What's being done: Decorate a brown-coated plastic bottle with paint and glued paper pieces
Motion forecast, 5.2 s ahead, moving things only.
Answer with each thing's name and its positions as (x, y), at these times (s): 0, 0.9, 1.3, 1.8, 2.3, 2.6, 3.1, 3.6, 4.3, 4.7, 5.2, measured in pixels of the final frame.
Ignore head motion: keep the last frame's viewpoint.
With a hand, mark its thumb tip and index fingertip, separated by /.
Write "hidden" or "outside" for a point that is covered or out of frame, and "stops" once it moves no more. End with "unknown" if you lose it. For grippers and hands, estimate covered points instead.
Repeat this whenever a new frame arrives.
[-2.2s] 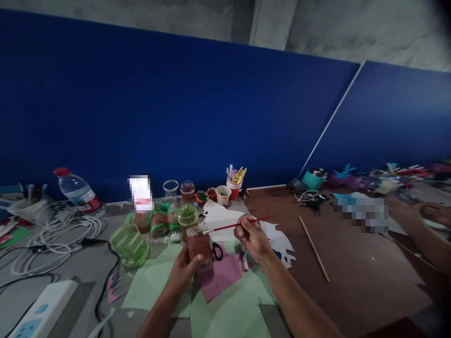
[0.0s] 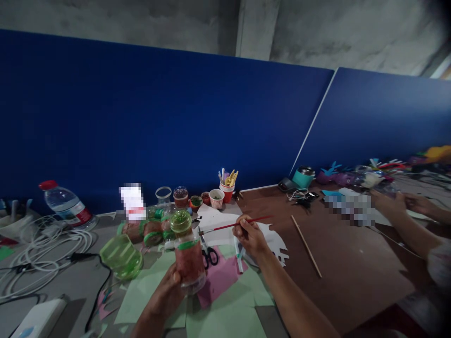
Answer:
brown-coated plastic bottle with green rim: (190, 265) (191, 254) (191, 253) (188, 255) (190, 255) (192, 255) (192, 259) (188, 260) (191, 260) stops
left hand: (179, 272)/(195, 257) (189, 258)/(195, 247) (184, 260)/(193, 247) (176, 260)/(192, 248) (184, 261)/(194, 253) (185, 260)/(194, 250) (180, 262)/(194, 255) (176, 261)/(194, 255) (179, 263)/(195, 259) (177, 261)/(196, 255) (180, 262)/(197, 258)

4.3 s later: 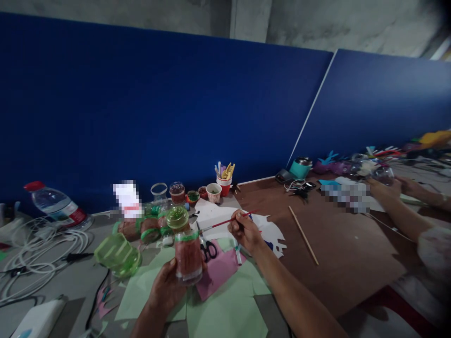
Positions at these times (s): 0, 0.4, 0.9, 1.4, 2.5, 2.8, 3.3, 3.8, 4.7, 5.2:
left hand: (176, 260)/(192, 254) (173, 259)/(192, 251) (177, 259)/(194, 254) (166, 256)/(188, 248) (189, 258)/(194, 246) (191, 258)/(196, 245) (189, 261)/(197, 248) (183, 263)/(196, 247) (177, 264)/(193, 248) (189, 252)/(188, 241)

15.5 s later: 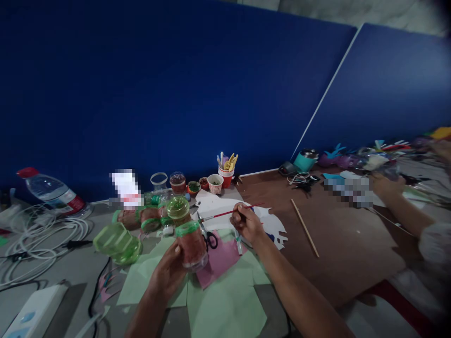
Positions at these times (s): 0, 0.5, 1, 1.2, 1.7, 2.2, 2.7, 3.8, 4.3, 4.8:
red paintbrush: (233, 211) (231, 214) (230, 214) (231, 213) (232, 211) (231, 212) (231, 212) (235, 204) (228, 186) (215, 182)
right hand: (238, 206)/(238, 211) (236, 207)/(235, 212) (238, 207)/(237, 212) (235, 208)/(235, 213) (237, 206)/(237, 210) (235, 207)/(236, 211) (235, 207)/(235, 212) (237, 203)/(236, 203) (218, 187)/(216, 187) unknown

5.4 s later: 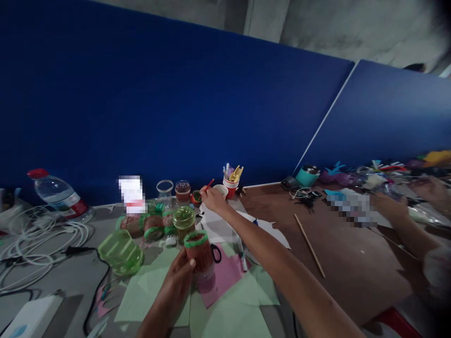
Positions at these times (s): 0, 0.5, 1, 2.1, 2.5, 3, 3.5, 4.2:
red paintbrush: (207, 188) (204, 184) (217, 180) (236, 229) (238, 237) (240, 235) (242, 236) (245, 234)
left hand: (194, 258)/(200, 244) (193, 259)/(200, 244) (193, 258)/(201, 246) (191, 254)/(196, 245) (188, 252)/(193, 241) (190, 254)/(193, 242) (193, 254)/(193, 241) (190, 252)/(193, 238)
right hand: (203, 193)/(200, 195) (202, 186)/(199, 187) (213, 179)/(210, 181) (244, 222)/(242, 226) (245, 226)/(244, 232) (243, 227)/(240, 236) (244, 227)/(241, 238) (249, 224)/(246, 234)

